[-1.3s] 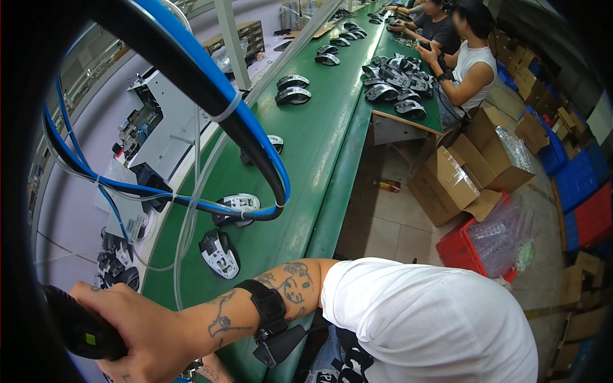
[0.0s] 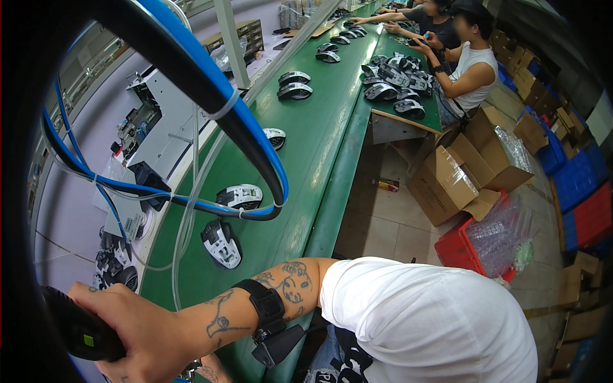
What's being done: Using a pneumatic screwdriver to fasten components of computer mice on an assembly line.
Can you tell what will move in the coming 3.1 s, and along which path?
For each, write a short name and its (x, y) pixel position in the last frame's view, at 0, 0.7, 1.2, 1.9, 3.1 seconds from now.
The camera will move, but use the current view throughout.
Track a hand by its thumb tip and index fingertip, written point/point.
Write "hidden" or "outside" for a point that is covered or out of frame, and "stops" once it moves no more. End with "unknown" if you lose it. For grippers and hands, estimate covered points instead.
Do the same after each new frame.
black pneumatic screwdriver: (82, 328) (132, 312) (129, 323) (126, 316) (141, 287)
left hand: (202, 327)/(205, 324) (215, 335)/(198, 328) outside (170, 371)/(155, 372) outside
right hand: (107, 358)/(88, 326) (112, 324)/(104, 317) (94, 323)/(72, 262) (93, 314)/(73, 254) (108, 274)/(92, 231)

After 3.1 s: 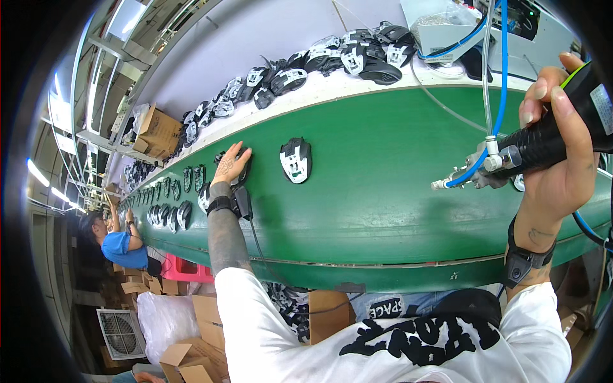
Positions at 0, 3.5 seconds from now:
black pneumatic screwdriver: (546, 139) (528, 129)
black and white mouse shell: (239, 168) (253, 160)
left hand: (253, 154)/(238, 139) (324, 137)/(300, 118)
right hand: (558, 100)/(551, 57) (549, 79)/(553, 59)

